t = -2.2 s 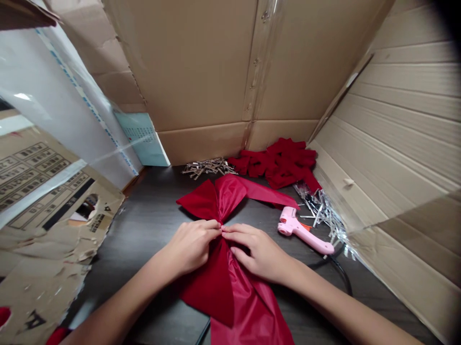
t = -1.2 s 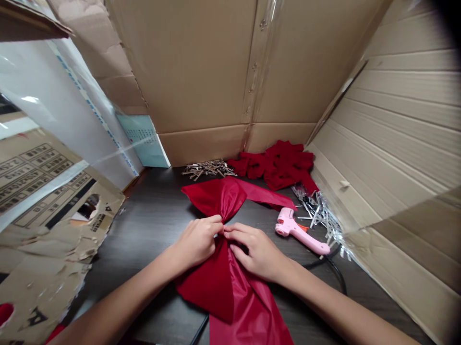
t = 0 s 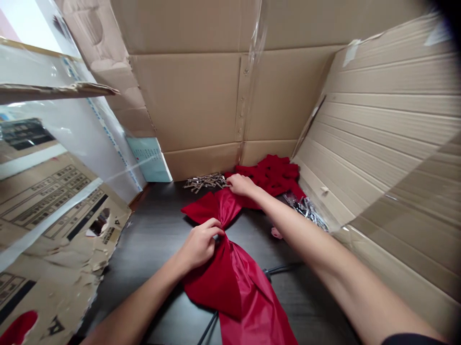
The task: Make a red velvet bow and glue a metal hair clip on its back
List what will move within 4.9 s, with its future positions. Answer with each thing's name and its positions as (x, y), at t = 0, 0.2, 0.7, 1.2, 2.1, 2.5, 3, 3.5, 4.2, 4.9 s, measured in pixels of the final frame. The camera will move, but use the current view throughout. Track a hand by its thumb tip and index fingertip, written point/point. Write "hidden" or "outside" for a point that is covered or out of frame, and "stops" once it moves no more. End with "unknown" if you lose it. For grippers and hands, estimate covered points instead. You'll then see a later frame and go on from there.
metal hair clip: hidden hidden hidden (231, 187) (249, 229) (244, 229) (240, 235) (242, 248) (237, 247) (234, 242)
pink hot glue gun: (277, 232) (277, 232) (277, 232) (277, 232) (277, 232) (277, 232) (277, 232) (277, 232) (277, 232) (307, 202)
left hand: (208, 239)/(226, 237) (209, 238)/(226, 239) (211, 240)/(223, 241) (214, 240)/(224, 241) (218, 239)/(225, 243) (212, 236)/(222, 238) (216, 228)/(224, 227) (245, 263)/(244, 246) (244, 264)/(239, 234) (238, 256)/(234, 231)
right hand: (227, 188)/(229, 184) (227, 189)/(227, 184) (227, 187)/(228, 181) (236, 188)/(235, 189) (253, 234)/(255, 235) (250, 233)/(251, 236) (246, 239)/(245, 238) (248, 242)/(247, 238) (266, 228)/(267, 227) (311, 211)/(310, 211)

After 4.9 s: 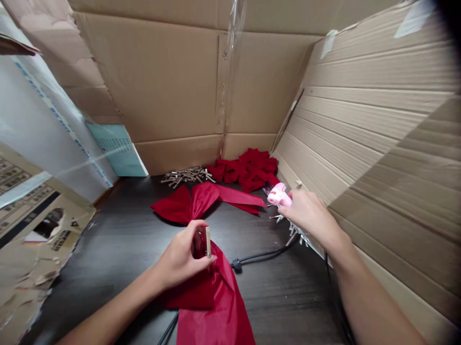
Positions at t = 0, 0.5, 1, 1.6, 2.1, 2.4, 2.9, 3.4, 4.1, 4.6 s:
metal hair clip: (208, 241) (201, 235) (200, 234) (200, 234) (201, 234) (200, 234) (198, 232) (200, 235) stops
pink hot glue gun: (280, 197) (259, 193) (274, 187) (278, 187) (288, 179) (273, 187) (233, 224) (231, 226) stops
left hand: (211, 256)/(208, 230) (209, 247)/(201, 223) (207, 245)/(199, 222) (207, 246)/(201, 222) (206, 247)/(200, 222) (207, 246)/(200, 222) (206, 245)/(198, 222) (210, 250)/(199, 223) stops
right hand: (284, 206)/(284, 205) (258, 203)/(250, 204) (270, 196)/(271, 193) (281, 187)/(274, 202) (281, 188)/(283, 188) (264, 198)/(262, 199) (233, 241)/(220, 233) (232, 243)/(216, 225) stops

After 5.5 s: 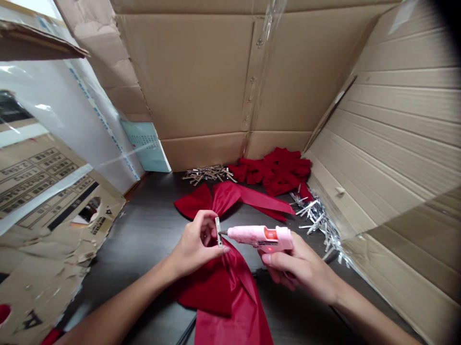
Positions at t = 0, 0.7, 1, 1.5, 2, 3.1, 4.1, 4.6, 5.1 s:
metal hair clip: (218, 232) (216, 228) (217, 229) (220, 233) (221, 234) (221, 235) (221, 235) (219, 232) (213, 223)
pink hot glue gun: (263, 239) (261, 241) (262, 240) (263, 236) (265, 234) (265, 235) (265, 234) (271, 222) (260, 241)
left hand: (230, 249)/(218, 221) (225, 245)/(215, 219) (224, 247)/(217, 217) (229, 252)/(220, 221) (231, 254)/(222, 221) (231, 253)/(223, 220) (230, 254)/(222, 221) (228, 250)/(220, 217) (222, 238)/(213, 211)
right hand: (260, 256)/(239, 233) (261, 261)/(238, 238) (262, 261)/(239, 235) (262, 256)/(242, 234) (261, 251)/(243, 228) (262, 251)/(244, 229) (262, 251)/(243, 234) (275, 231)/(276, 233) (273, 252)/(266, 243)

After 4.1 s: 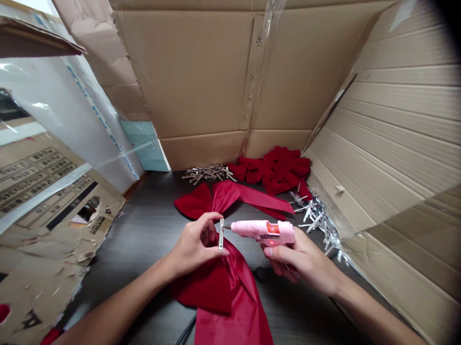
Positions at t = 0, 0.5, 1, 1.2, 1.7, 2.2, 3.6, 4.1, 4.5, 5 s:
large red velvet bow: (215, 231) (215, 231) (215, 231) (215, 231) (215, 231) (215, 231) (218, 232) (219, 232) (222, 239) (226, 245)
metal hair clip: (221, 234) (218, 231) (213, 222) (218, 231) (231, 254) (228, 252) (237, 246) (240, 238) (241, 239) (238, 247)
pink hot glue gun: (265, 233) (271, 220) (259, 240) (259, 238) (262, 232) stops
left hand: (230, 253)/(222, 220) (228, 248)/(219, 216) (222, 237)/(212, 210) (228, 250)/(220, 216) (236, 296)/(236, 235) (235, 290)/(234, 233) (215, 226)/(212, 224) (217, 225)/(223, 226) (223, 232)/(219, 228) (229, 247)/(226, 237)
right hand: (262, 249)/(242, 233) (274, 230)/(275, 232) (273, 250)/(266, 242) (262, 238)/(256, 237) (228, 262)/(226, 261) (225, 259)/(221, 256) (233, 253)/(230, 246) (236, 244)/(227, 235) (241, 244)/(247, 249) (243, 255)/(243, 258)

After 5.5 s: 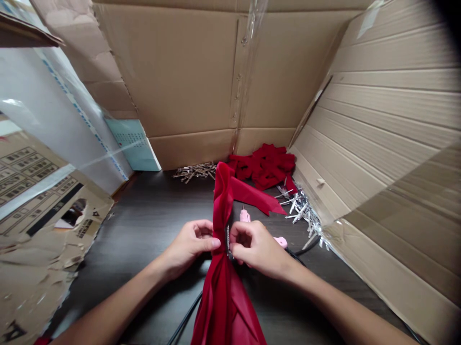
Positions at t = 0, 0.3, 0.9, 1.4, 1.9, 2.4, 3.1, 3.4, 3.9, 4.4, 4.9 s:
large red velvet bow: (220, 242) (220, 243) (220, 245) (218, 242) (220, 238) (220, 240) (223, 239) (223, 239) (219, 230) (223, 238) (221, 243)
metal hair clip: (229, 242) (228, 242) (228, 243) (226, 242) (223, 239) (225, 243) (225, 241) (225, 240) (220, 231) (223, 238) (222, 243)
left hand: (223, 245)/(219, 235) (224, 246)/(221, 237) (225, 248)/(222, 238) (224, 245)/(225, 235) (222, 240)/(229, 230) (223, 242)/(229, 230) (224, 242)/(226, 229) (224, 241)/(226, 231) (221, 232)/(226, 224) (227, 234)/(223, 239) (225, 235)/(211, 253)
right hand: (234, 249)/(234, 250) (234, 249)/(233, 250) (233, 251)/(233, 252) (230, 248)/(232, 252) (228, 257)/(216, 223) (227, 263)/(216, 228) (225, 263)/(214, 224) (224, 260)/(214, 223) (224, 247)/(224, 218) (217, 249)/(223, 248) (217, 251)/(224, 248)

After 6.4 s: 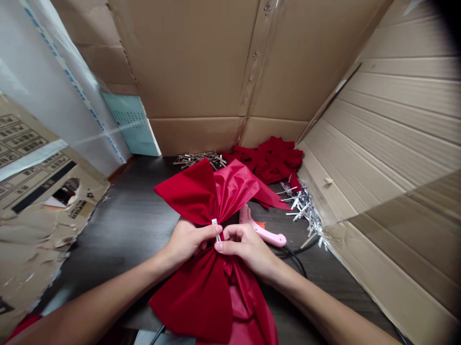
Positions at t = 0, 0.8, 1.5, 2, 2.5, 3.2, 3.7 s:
left hand: (222, 226)/(204, 241) (224, 224)/(208, 241) (224, 228)/(207, 238) (224, 229)/(208, 238) (223, 228)/(224, 228) (224, 235)/(226, 230) (224, 235)/(222, 235)
right hand: (211, 246)/(226, 250) (213, 243)/(219, 248) (211, 246)/(224, 250) (212, 246)/(224, 251) (221, 240)/(223, 224) (222, 260)/(218, 218) (217, 259)/(220, 223)

